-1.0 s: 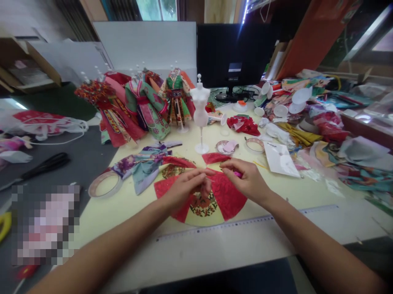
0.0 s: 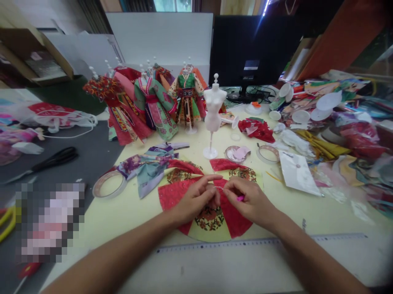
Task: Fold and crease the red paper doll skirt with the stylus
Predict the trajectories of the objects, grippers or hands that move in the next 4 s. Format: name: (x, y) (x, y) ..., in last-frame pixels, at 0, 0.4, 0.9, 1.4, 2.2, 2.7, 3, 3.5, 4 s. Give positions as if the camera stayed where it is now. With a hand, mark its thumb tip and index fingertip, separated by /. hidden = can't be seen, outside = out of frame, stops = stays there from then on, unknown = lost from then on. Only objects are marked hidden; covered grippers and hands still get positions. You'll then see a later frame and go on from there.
pink stylus pen: (241, 198) (240, 200) (240, 210) (238, 212) (241, 211) (231, 213) (232, 211) (236, 202) (272, 174)
thin strip of double-sided tape: (220, 187) (220, 186) (221, 194) (221, 196) (221, 193) (217, 192) (218, 191) (219, 193) (218, 188)
left hand: (217, 189)/(223, 177) (213, 189)/(219, 189) (210, 183)/(218, 177) (222, 197)/(222, 207) (218, 194)/(223, 196) (217, 194)/(224, 194) (216, 196)/(226, 196) (218, 197)/(222, 202) (217, 190)/(218, 197)
right hand: (228, 191)/(228, 196) (233, 188)/(228, 188) (234, 194)/(225, 191) (235, 196)/(224, 193) (231, 196)/(223, 189) (224, 198)/(217, 192) (225, 196)/(219, 192) (226, 194)/(222, 197) (254, 169)/(252, 170)

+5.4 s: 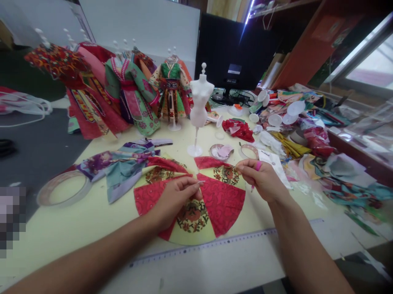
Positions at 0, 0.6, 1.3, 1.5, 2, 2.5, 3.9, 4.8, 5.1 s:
pink stylus pen: (257, 167) (253, 170) (264, 157) (247, 144) (227, 139) (235, 144) hidden hidden (266, 127)
pale pink fabric scrap: (225, 150) (225, 150) (225, 150) (225, 150) (225, 150) (226, 150) hidden (216, 174) (240, 133)
thin strip of double-sided tape: (201, 182) (199, 181) (199, 179) (197, 179) (198, 183) (198, 183) (190, 171) stops
left hand: (201, 183)/(202, 190) (199, 182)/(200, 187) (198, 181)/(199, 185) (198, 181)/(200, 184) (201, 183)/(201, 189) (201, 183)/(201, 190) (197, 179)/(196, 171) stops
right hand: (238, 167)/(237, 167) (234, 168)/(231, 168) (253, 151)/(250, 161) (239, 143)/(235, 150) (223, 144)/(224, 144) (235, 151)/(229, 142) unknown

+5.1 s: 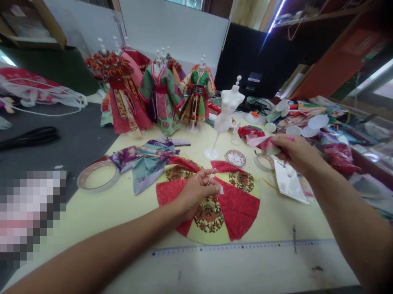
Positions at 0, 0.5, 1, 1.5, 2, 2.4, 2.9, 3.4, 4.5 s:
pink stylus pen: (290, 140) (271, 137) (240, 191) (229, 190) (236, 189) (232, 206) (228, 208) (229, 211) hidden
pale pink fabric scrap: (264, 143) (250, 140) stops
thin strip of double-sided tape: (211, 172) (208, 176) (210, 178) (214, 181) (213, 176) (210, 177) (212, 178) (211, 182) hidden
left hand: (222, 187)/(217, 172) (220, 185)/(214, 170) (220, 182)/(218, 175) (225, 193)/(227, 175) (222, 188)/(222, 173) (219, 186)/(214, 171) (221, 191)/(217, 176) (220, 190)/(218, 179) (246, 149)/(248, 136)
right hand: (268, 141)/(269, 150) (258, 141)/(256, 140) (229, 187)/(221, 179) (218, 186)/(217, 183) (226, 182)/(221, 182) (225, 195)/(220, 193) (224, 198)/(216, 196) (226, 196)/(217, 197) (249, 155)/(240, 150)

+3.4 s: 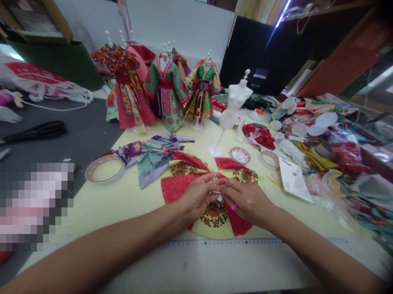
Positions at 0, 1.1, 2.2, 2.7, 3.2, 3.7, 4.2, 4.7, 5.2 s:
pink stylus pen: (233, 207) hidden (284, 170) (253, 198) (251, 194) (250, 200) (247, 209) (244, 210) (248, 207)
thin strip of double-sided tape: (216, 178) hidden hidden (228, 194) (223, 192) (226, 193) (225, 201) stops
left hand: (225, 186)/(222, 175) (251, 146)/(253, 133) (256, 158)/(258, 160) (227, 199)/(234, 196) (219, 196)/(226, 192) (216, 195)/(221, 177) (224, 205)/(228, 200) (223, 204)/(224, 208) (224, 203)/(223, 205)
right hand: (231, 192)/(221, 192) (253, 153)/(244, 148) (266, 167)/(255, 167) (234, 197)/(227, 196) (233, 193)/(232, 197) (236, 196)/(233, 198) (233, 203)/(228, 204) (230, 205)/(226, 206) (232, 203)/(226, 202)

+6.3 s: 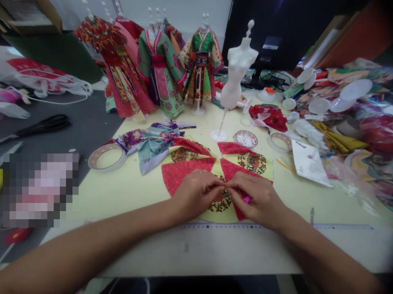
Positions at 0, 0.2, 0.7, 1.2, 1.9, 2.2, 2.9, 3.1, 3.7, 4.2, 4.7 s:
pink stylus pen: (247, 199) (242, 202) (249, 206) (263, 194) (259, 183) (256, 185) (252, 189) (257, 189) (253, 183) stops
left hand: (224, 188)/(227, 189) (221, 190)/(223, 193) (220, 201)/(219, 205) (226, 179)/(222, 181) (222, 183)/(223, 176) (221, 183)/(225, 179) (218, 183)/(225, 179) (221, 182)/(220, 169) (218, 174)/(212, 163) stops
right hand: (232, 190)/(226, 191) (231, 192)/(227, 193) (231, 200)/(235, 207) (233, 189)/(232, 190) (235, 183)/(224, 180) (234, 184)/(221, 180) (233, 182)/(220, 179) (247, 167)/(233, 171) (262, 169)/(243, 181) (257, 172)/(239, 182) (258, 175)/(240, 183)

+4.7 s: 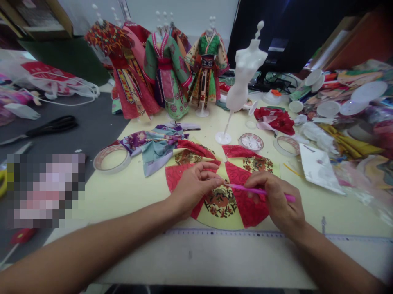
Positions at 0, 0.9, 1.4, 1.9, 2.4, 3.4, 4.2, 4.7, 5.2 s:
pink stylus pen: (259, 191) (245, 217) (233, 219) (232, 216) (231, 214) (236, 213) (232, 195) (230, 199) (231, 201)
left hand: (225, 180)/(218, 168) (215, 184)/(217, 179) (205, 208)/(211, 198) (200, 214)/(214, 206) (204, 214)/(219, 207) (206, 214)/(220, 201) (212, 196)/(212, 179) (215, 204)/(215, 183) (216, 205)/(218, 206)
right hand: (267, 180)/(247, 189) (237, 208)/(239, 221) (227, 214)/(232, 225) (224, 208)/(229, 221) (223, 206)/(229, 221) (229, 202)/(234, 218) (222, 203)/(216, 194) (222, 206)/(216, 204) (222, 207)/(216, 203)

